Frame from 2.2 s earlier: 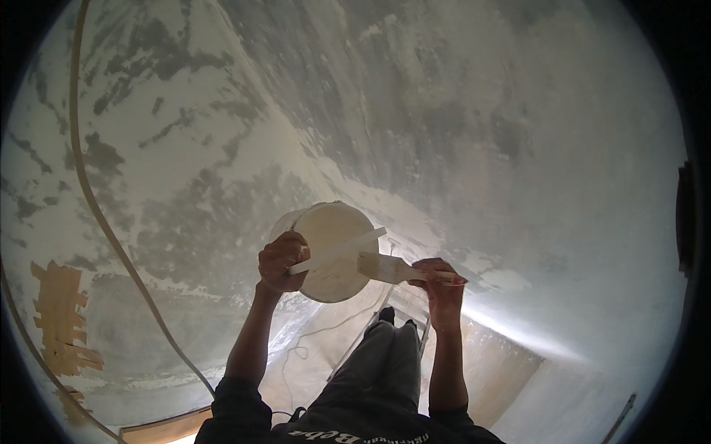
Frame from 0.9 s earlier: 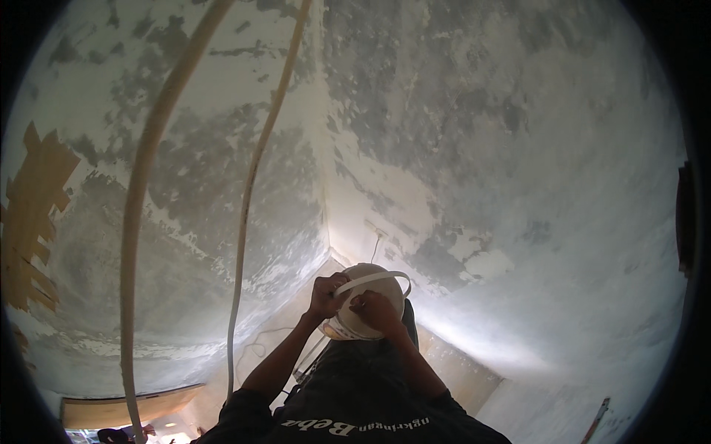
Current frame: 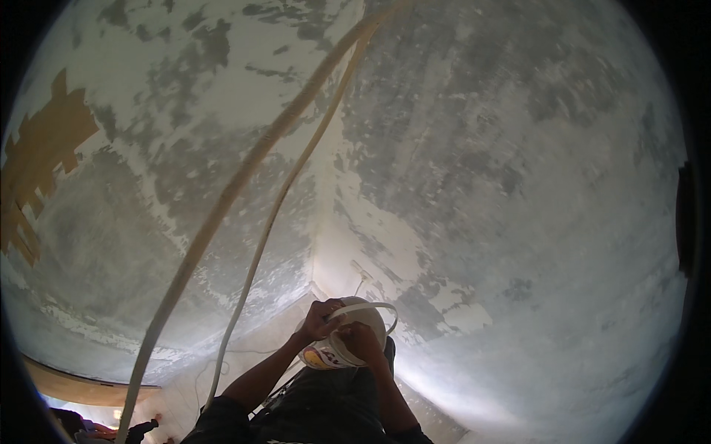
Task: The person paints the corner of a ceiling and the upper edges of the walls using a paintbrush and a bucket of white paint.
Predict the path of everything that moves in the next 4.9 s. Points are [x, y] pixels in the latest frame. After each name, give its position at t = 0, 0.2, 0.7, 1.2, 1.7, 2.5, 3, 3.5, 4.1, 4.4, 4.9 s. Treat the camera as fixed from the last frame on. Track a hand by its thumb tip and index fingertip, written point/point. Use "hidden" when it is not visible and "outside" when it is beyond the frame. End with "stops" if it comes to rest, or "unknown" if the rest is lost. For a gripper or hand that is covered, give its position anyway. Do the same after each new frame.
white Avitex paint bucket: [343, 334] [344, 334] [345, 335] [347, 335] [347, 336] [348, 337] [348, 338] [332, 323] [251, 167] [248, 144] [239, 142]
flat paintbrush: hidden hidden [343, 330] [344, 331] [344, 331] hidden hidden [343, 322] [352, 268] [335, 247] [356, 109]
left hand: [343, 317]/[343, 316] [345, 316]/[344, 317] [348, 317]/[346, 317] [351, 313]/[343, 322] [349, 313]/[339, 325] [356, 317]/[348, 325] [358, 321]/[355, 324] [326, 295]/[319, 305] [229, 113]/[223, 137] [239, 85]/[228, 106] [232, 77]/[222, 101]
right hand: [341, 333]/[340, 332] [342, 334]/[340, 333] [343, 332]/[344, 334] [344, 333]/[344, 334] [343, 334]/[343, 334] [350, 333]/[347, 331] [345, 339]/[350, 341] [357, 317]/[355, 316] [376, 284]/[364, 281] [351, 262]/[344, 262] [352, 125]/[347, 129]

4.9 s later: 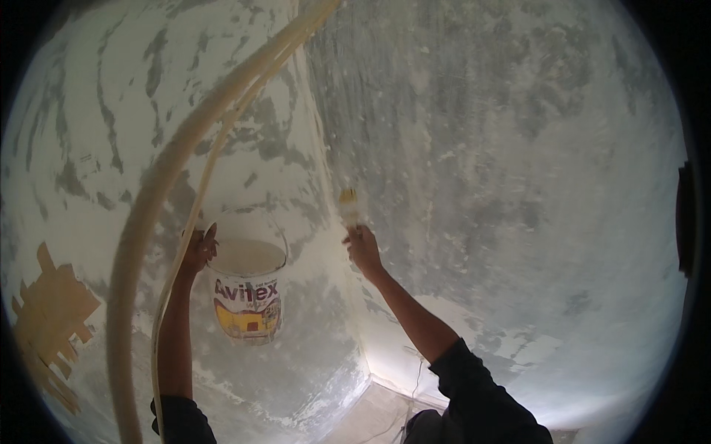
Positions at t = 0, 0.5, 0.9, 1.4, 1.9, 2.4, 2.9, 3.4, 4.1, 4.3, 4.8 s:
white Avitex paint bucket: [247, 289] [255, 293] [258, 293] [250, 293] [333, 335] [427, 429] [419, 430] [415, 431] [411, 433] stops
flat paintbrush: [350, 212] [366, 249] [366, 212] [363, 263] [457, 397] [498, 386] [472, 398] [452, 403] stops
left hand: [214, 224]/[214, 250] [229, 230]/[225, 247] [224, 235]/[221, 245] [220, 230]/[219, 240] [281, 317]/[284, 320] [412, 402]/[411, 399] [398, 411]/[397, 410] [387, 403]/[388, 417] [382, 409]/[394, 413] [380, 411]/[394, 412] [357, 414]/[377, 424]
right hand: [352, 231]/[349, 235] [363, 255]/[361, 259] [352, 224]/[354, 227] [367, 271]/[363, 281] [463, 410]/[453, 412] [503, 402]/[493, 403] [480, 413]/[471, 416] [460, 417]/[451, 419] stops

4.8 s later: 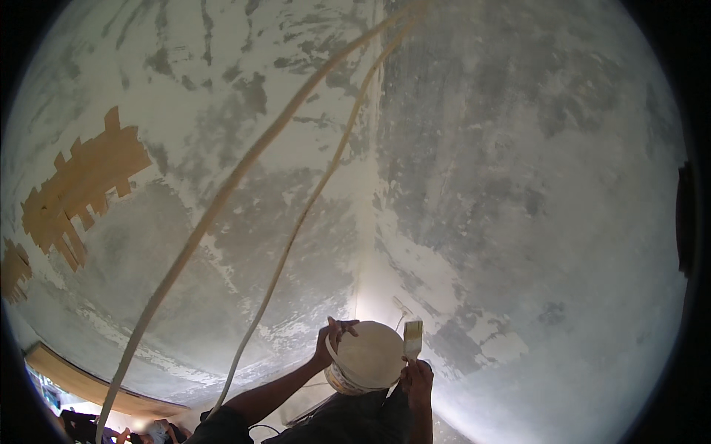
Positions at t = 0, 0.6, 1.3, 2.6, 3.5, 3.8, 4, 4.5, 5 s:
white Avitex paint bucket: [366, 357] [327, 272] [286, 198] [310, 246] [304, 257] [303, 263] [313, 259] [300, 269] [329, 261]
flat paintbrush: [412, 344] [394, 300] [395, 174] [382, 223] [381, 206] [374, 234] [392, 210] [367, 204] [402, 215]
left hand: [330, 318]/[342, 337] [275, 228]/[289, 251] [258, 139]/[263, 164] [278, 193]/[283, 216] [273, 205]/[276, 229] [271, 210]/[274, 234] [269, 211]/[273, 236] [269, 218]/[273, 241] [302, 207]/[303, 230]
right hand: [413, 363]/[404, 361] [391, 314]/[383, 314] [390, 187]/[388, 190] [377, 226]/[374, 229] [375, 214]/[374, 216] [369, 231]/[366, 234] [368, 213]/[365, 216] [365, 211]/[366, 211] [398, 217]/[397, 221]

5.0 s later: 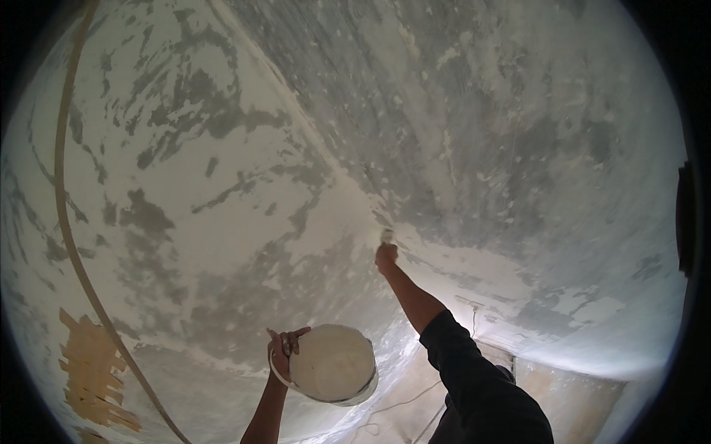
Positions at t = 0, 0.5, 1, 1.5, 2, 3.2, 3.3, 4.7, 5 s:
white Avitex paint bucket: [333, 364] [321, 385] [328, 376] [316, 390] [323, 388] [402, 421] [409, 424] outside outside
flat paintbrush: [387, 238] [330, 222] [342, 204] [307, 187] [325, 205] [482, 350] [487, 353] hidden hidden
left hand: [267, 330]/[286, 351] [254, 360]/[274, 378] [257, 347]/[280, 367] [247, 363]/[268, 383] [251, 356]/[274, 378] [329, 394]/[351, 411] [340, 395]/[361, 412] outside outside
right hand: [383, 242]/[386, 247] [330, 236]/[331, 235] [332, 220]/[337, 221] [302, 202]/[307, 202] [311, 222]/[315, 220] [494, 359]/[485, 367] [501, 362]/[494, 371] outside outside

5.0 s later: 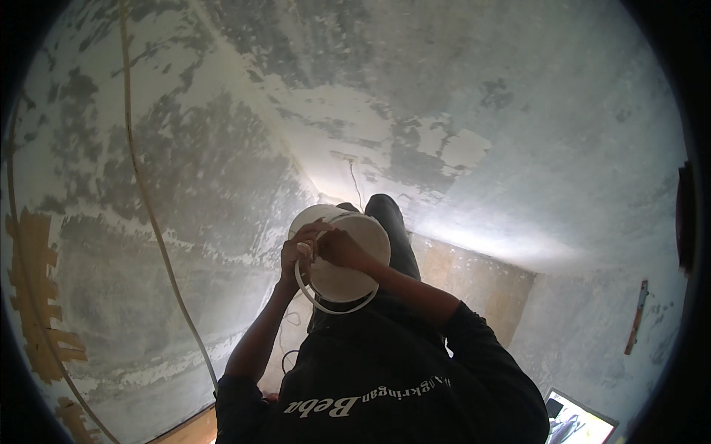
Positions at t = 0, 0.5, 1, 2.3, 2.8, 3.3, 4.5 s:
white Avitex paint bucket: [342, 254] [333, 254] [334, 251] [334, 247] [335, 245] [340, 246] [323, 244]
flat paintbrush: hidden [318, 228] [340, 238] [315, 249] hidden hidden [343, 236]
left hand: [305, 244]/[307, 259] [288, 241]/[294, 257] [302, 247]/[303, 260] [294, 243]/[295, 258] [310, 241]/[315, 252] [317, 246]/[319, 258] [260, 234]/[284, 249]
right hand: [318, 249]/[320, 252] [320, 244]/[316, 236] [338, 255]/[340, 255] [318, 264]/[313, 253] [336, 243]/[338, 242] [337, 267]/[339, 266] [372, 238]/[360, 237]

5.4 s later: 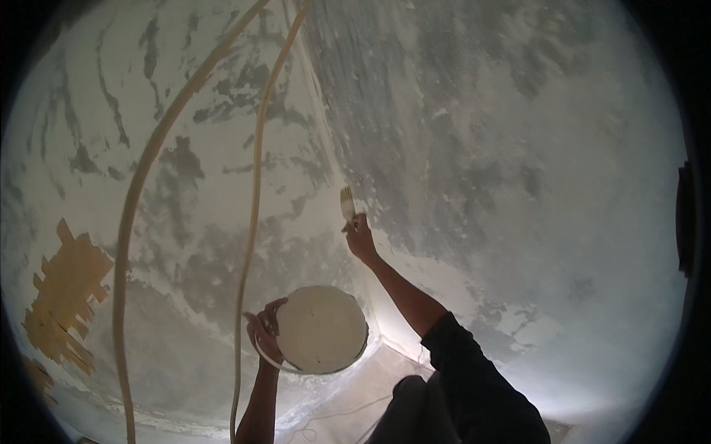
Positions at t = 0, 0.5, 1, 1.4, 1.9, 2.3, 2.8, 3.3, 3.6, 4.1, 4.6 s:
white Avitex paint bucket: [321, 330] [320, 324] [305, 335] [313, 328] [307, 334] [307, 336] [314, 325] [304, 319] [314, 316] [299, 321] [336, 341]
flat paintbrush: [349, 209] [366, 216] [321, 149] [352, 212] [336, 199] [347, 222] [364, 223] [346, 210] [363, 224] [330, 162] [397, 306]
left hand: [244, 315]/[276, 333] [248, 306]/[274, 327] [236, 313]/[267, 333] [247, 304]/[274, 325] [233, 312]/[261, 332] [230, 314]/[255, 335] [241, 303]/[269, 320] [231, 306]/[256, 324] [235, 308]/[262, 324] [226, 309]/[253, 327] [268, 321]/[291, 342]
right hand: [347, 222]/[351, 218] [356, 225]/[360, 224] [318, 162]/[325, 158] [353, 214]/[359, 214] [331, 205]/[338, 201] [338, 228]/[342, 227] [359, 222]/[354, 221] [341, 220]/[342, 219] [346, 230]/[347, 230] [319, 180]/[327, 175] [396, 315]/[394, 315]

